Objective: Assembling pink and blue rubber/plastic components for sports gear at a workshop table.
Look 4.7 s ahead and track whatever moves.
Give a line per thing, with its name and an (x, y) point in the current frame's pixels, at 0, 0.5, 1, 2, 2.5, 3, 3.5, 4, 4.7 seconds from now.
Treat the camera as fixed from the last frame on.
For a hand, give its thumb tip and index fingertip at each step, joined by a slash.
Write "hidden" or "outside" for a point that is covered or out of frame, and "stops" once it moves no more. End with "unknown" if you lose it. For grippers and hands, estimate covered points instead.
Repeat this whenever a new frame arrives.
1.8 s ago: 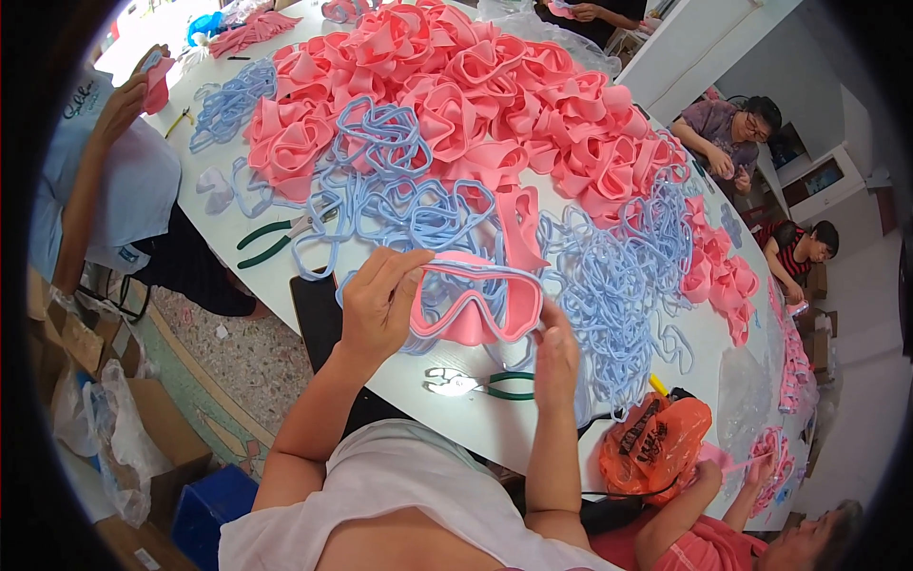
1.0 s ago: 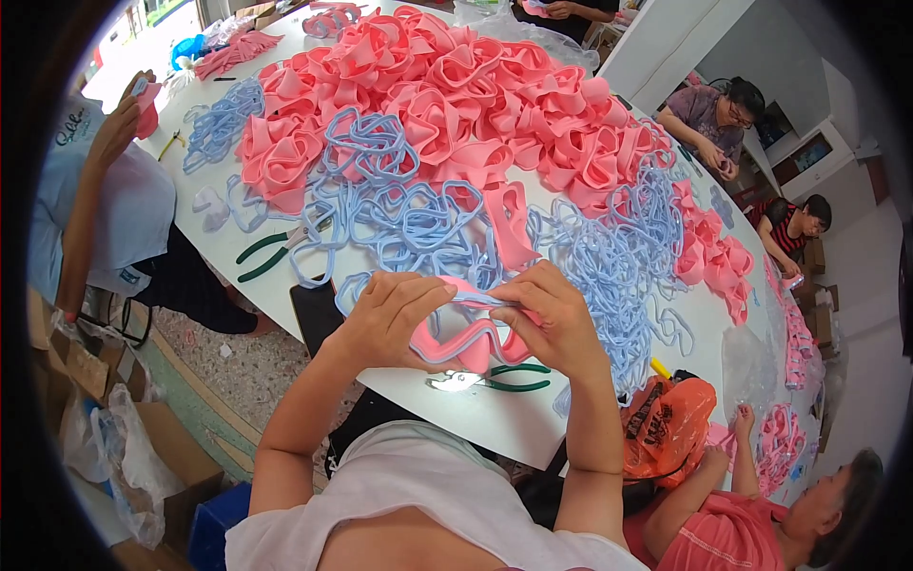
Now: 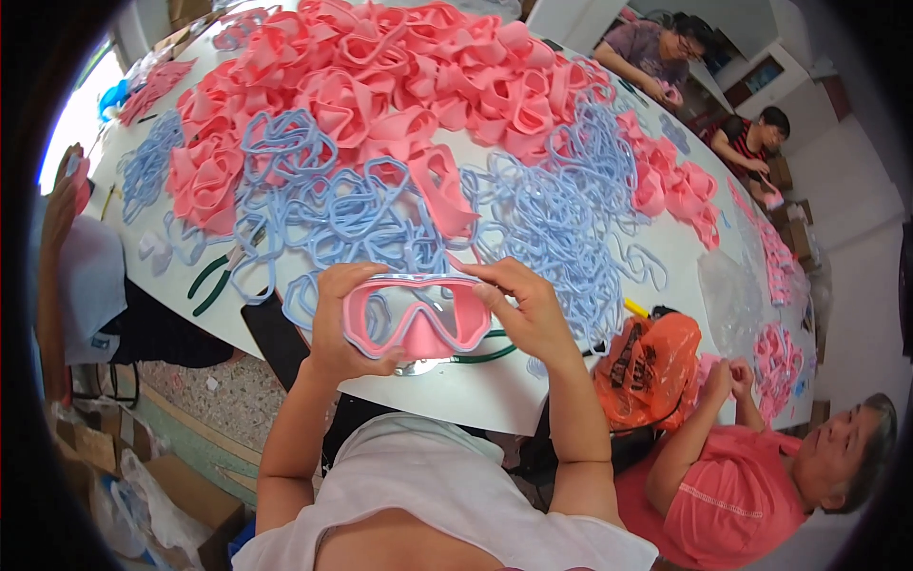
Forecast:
pink diving mask skirt with blue rim: (417, 314) (399, 311) (412, 323) (428, 334) (431, 349) (438, 323) (428, 317) (411, 329) (418, 317)
clear mask lens: hidden hidden (574, 309) (428, 337) (432, 351) (438, 320) (431, 314) (414, 323) (420, 312)
left hand: (411, 348)/(371, 271) (388, 335)/(343, 271) (402, 353)/(364, 282) (439, 369)/(395, 338) (432, 387)/(406, 364) (417, 359)/(373, 293) (415, 314)/(418, 301) (399, 306)/(403, 308) (385, 314)/(401, 294)
right hand: (493, 282)/(486, 265) (546, 342)/(563, 331) (563, 316)/(565, 299) (462, 351)/(440, 317) (449, 350)/(444, 306) (456, 328)/(459, 303) (447, 310)/(455, 295) (464, 317)/(467, 294) (444, 326)/(452, 304)

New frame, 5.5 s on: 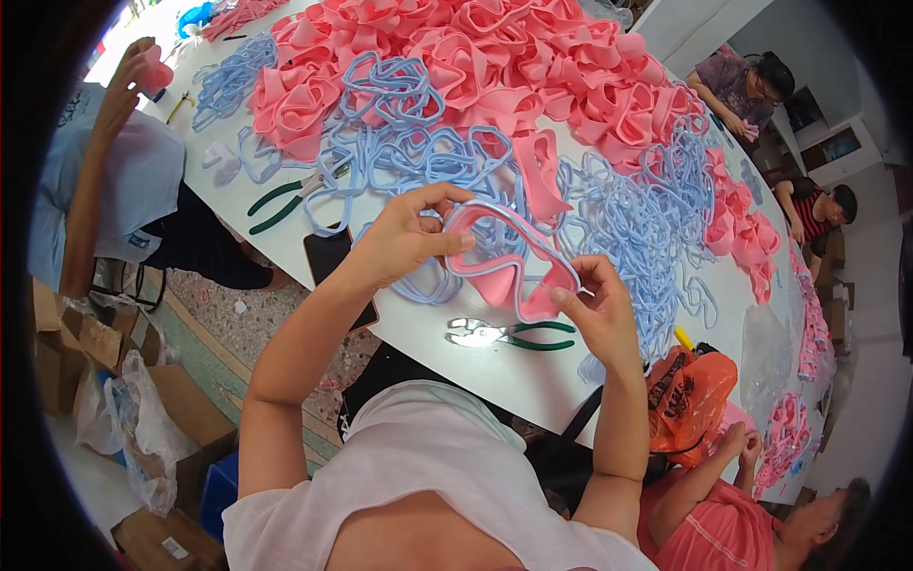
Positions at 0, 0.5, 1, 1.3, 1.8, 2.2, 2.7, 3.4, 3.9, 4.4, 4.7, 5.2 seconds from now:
pink diving mask skirt with blue rim: (509, 261) (510, 275) (490, 281) (486, 287) (435, 252) (427, 252) (418, 254) (438, 270) (473, 306) (473, 314) (479, 301) (479, 312)
clear mask lens: (511, 256) (511, 268) (492, 271) (489, 277) (434, 243) (426, 241) (417, 243) (436, 260) (469, 299) (470, 320) hidden hidden
light blue outer mask frame: hidden hidden hidden hidden hidden hidden (653, 257) (640, 263) (468, 308) (470, 320) (478, 310) (478, 318)
left hand: (469, 245)/(471, 207) (466, 291)/(489, 227) (454, 306)/(480, 256) (452, 309)/(479, 263) (415, 278)/(407, 231) (402, 279)/(390, 231) (396, 281)/(386, 233) (422, 300)/(391, 231) (469, 358)/(438, 277) (460, 370)/(450, 312) (472, 324)/(475, 285) (466, 327)/(472, 299)
right hand: (550, 291)/(561, 271) (561, 289)/(566, 268) (545, 341)/(552, 309) (541, 321)/(548, 298) (632, 235)/(640, 222) (637, 210)/(646, 209) (657, 232)/(652, 224) (642, 223)/(650, 228) (499, 285)/(507, 271) (499, 319)/(505, 289) (494, 317)/(500, 288) (499, 330)/(503, 302)

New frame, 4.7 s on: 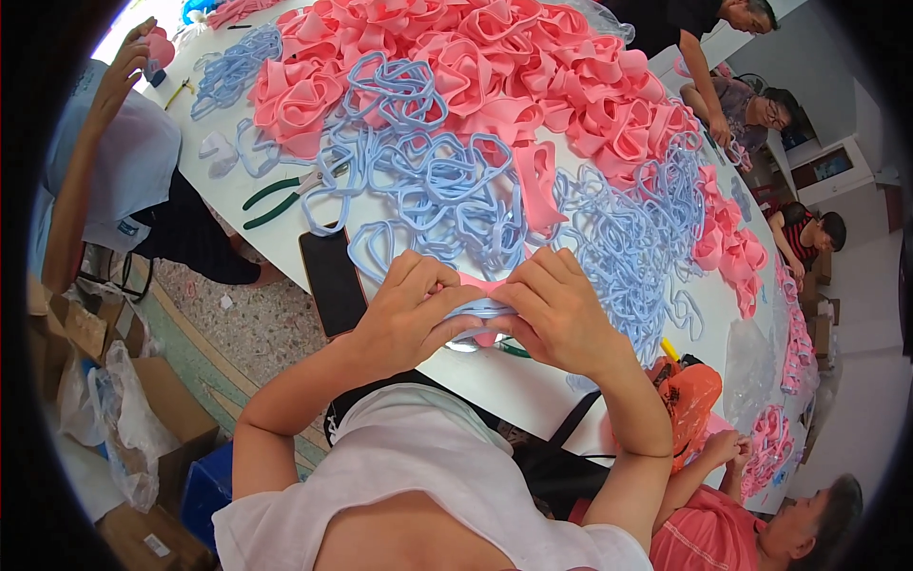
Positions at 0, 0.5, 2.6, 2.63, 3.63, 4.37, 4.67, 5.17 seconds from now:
pink diving mask skirt with blue rim: (479, 308) (479, 320) (497, 303) (496, 304) (484, 287) (488, 286) (492, 272) (494, 266)
light blue outer mask frame: (478, 317) (477, 325) (494, 308) (493, 308) (489, 301) (482, 299) (488, 293) (492, 286)
left hand: (471, 331)/(476, 293) (465, 334)/(473, 306) (491, 293)/(498, 276) (490, 292)/(498, 277) (477, 286)/(482, 279) (481, 285)/(492, 265) (466, 279)/(476, 263) (476, 285)/(488, 264)
right hand: (493, 325)/(501, 297) (498, 338)/(504, 310) (507, 296)/(516, 280) (507, 295)/(514, 281) (500, 274)/(510, 244) (495, 292)/(502, 276) (521, 301)/(524, 276) (529, 290)/(529, 283)

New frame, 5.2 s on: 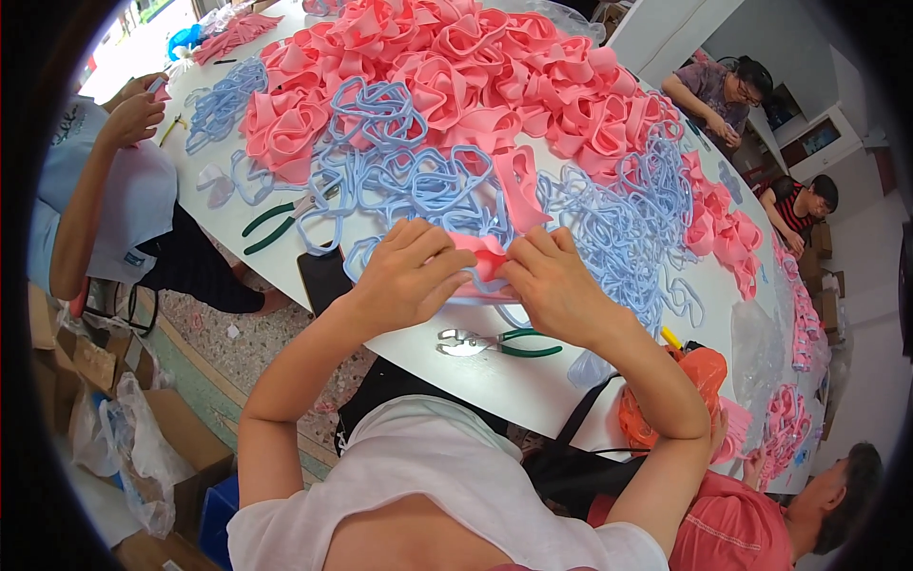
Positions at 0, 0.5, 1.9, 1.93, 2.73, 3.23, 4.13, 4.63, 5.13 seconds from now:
pink diving mask skirt with blue rim: (478, 266) (489, 243) (483, 255) (471, 250) (420, 252) (399, 267) (408, 267) (410, 229) (408, 230)
light blue outer mask frame: (478, 285) (496, 276) (486, 264) (475, 257) (423, 258) (404, 274) (414, 274) (414, 235) (412, 237)
green-handled pliers: (488, 343) (488, 343) (488, 343) (488, 343) (488, 344) (528, 275) (499, 268) (502, 264) (525, 246)
left hand: (463, 285)/(470, 263) (488, 273)/(487, 257) (467, 271)/(462, 253) (458, 270)/(453, 251) (405, 263)/(396, 247) (389, 286)/(380, 266) (404, 289)/(397, 271) (395, 241)/(383, 230) (401, 248)/(391, 231)
right hand: (515, 287)/(515, 279) (516, 271)/(517, 261) (532, 280)/(543, 254) (540, 276)/(552, 250) (532, 351)/(530, 335) (585, 307)/(556, 267) (585, 264)/(584, 246) (554, 306)/(545, 262) (567, 291)/(566, 253)

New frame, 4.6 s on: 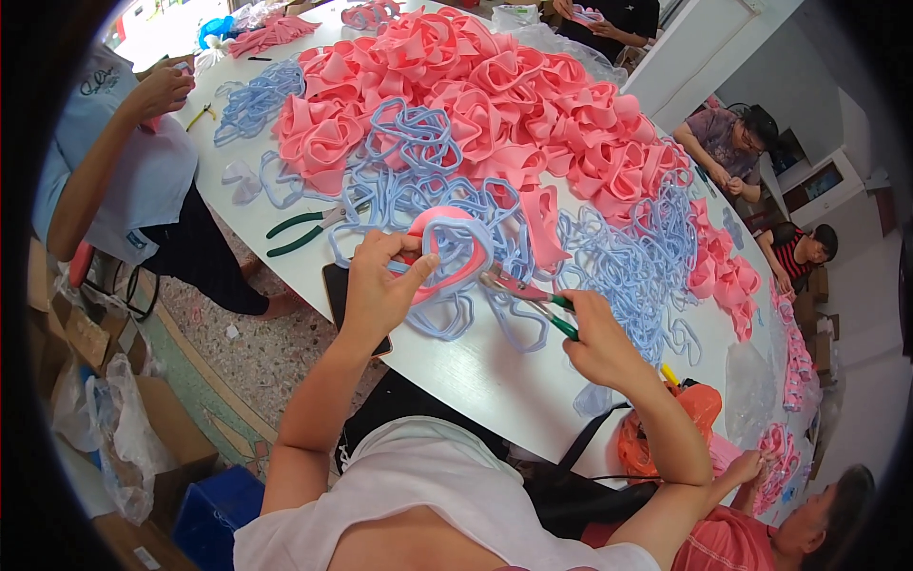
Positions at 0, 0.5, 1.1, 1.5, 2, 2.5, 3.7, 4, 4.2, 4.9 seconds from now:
pink diving mask skirt with blue rim: (448, 253) (447, 254) (444, 271) (438, 282) (452, 288) (453, 284) (448, 268) (446, 271) (451, 274) (459, 284)
light blue outer mask frame: (451, 258) (450, 261) (443, 281) (435, 295) (451, 310) (449, 303) (434, 290) (438, 293) (441, 298) (448, 304)
green-handled pliers: (531, 294) (554, 279) (561, 279) (571, 284) (545, 296) (545, 296) (517, 279) (528, 279) (525, 281) (538, 291)
left hand: (433, 262)/(421, 250) (438, 270)/(431, 253) (411, 273)/(408, 236) (413, 284)/(418, 257) (443, 315)/(446, 286) (444, 312)/(443, 285) (447, 290)/(440, 269) (446, 295)/(439, 272) (449, 302)/(444, 281) (453, 305)/(449, 283)
right hand: (571, 336)/(565, 295) (584, 323)/(585, 288) (614, 299)/(610, 280) (631, 293)/(618, 249) (600, 264)/(600, 244) (606, 272)/(613, 268) (579, 264)/(583, 251) (593, 249)/(588, 218) (591, 254)/(580, 218) (604, 254)/(599, 231)

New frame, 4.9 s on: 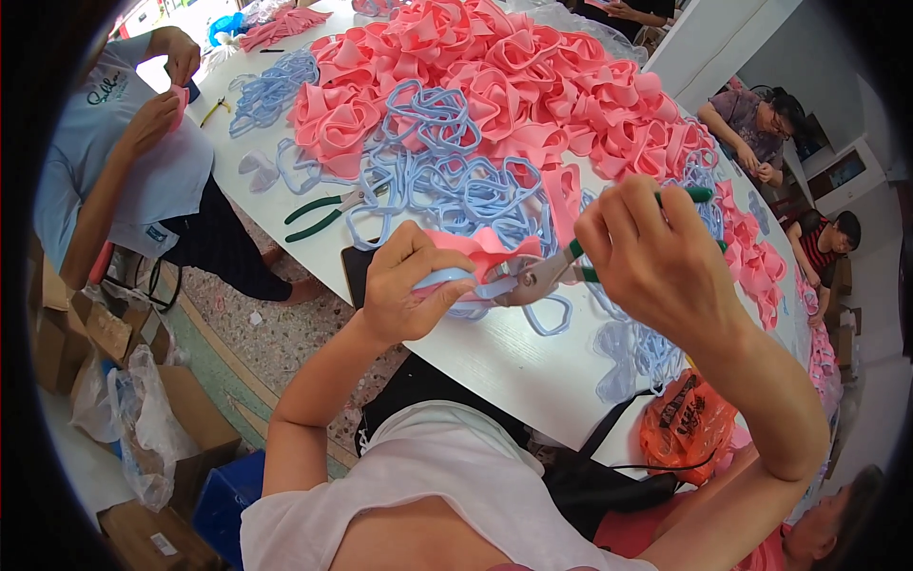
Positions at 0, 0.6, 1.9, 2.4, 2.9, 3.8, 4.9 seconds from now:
pink diving mask skirt with blue rim: (474, 264) (446, 254) (504, 298) (485, 286) (489, 218) (499, 220) (522, 248)
clear mask lens: hidden (442, 265) (487, 299) (489, 282) (487, 222) (496, 222) hidden
light blue outer mask frame: (462, 285) (444, 261) (491, 299) (485, 284) (487, 221) (496, 223) (521, 270)
green-handled pliers: (553, 270) (525, 353) (513, 346) stops
left hand: (468, 287)/(463, 263) (414, 206)/(421, 219) (480, 245)/(487, 221) (511, 259)/(507, 233) (499, 270)/(494, 252) (509, 278)/(506, 266) (468, 269)/(460, 235)
right hand: (623, 232)/(617, 207) (552, 371)/(569, 350) (537, 300)/(520, 300) (531, 268)/(524, 252) (541, 262)/(552, 240) (544, 269)/(558, 248) (561, 284)/(592, 259)

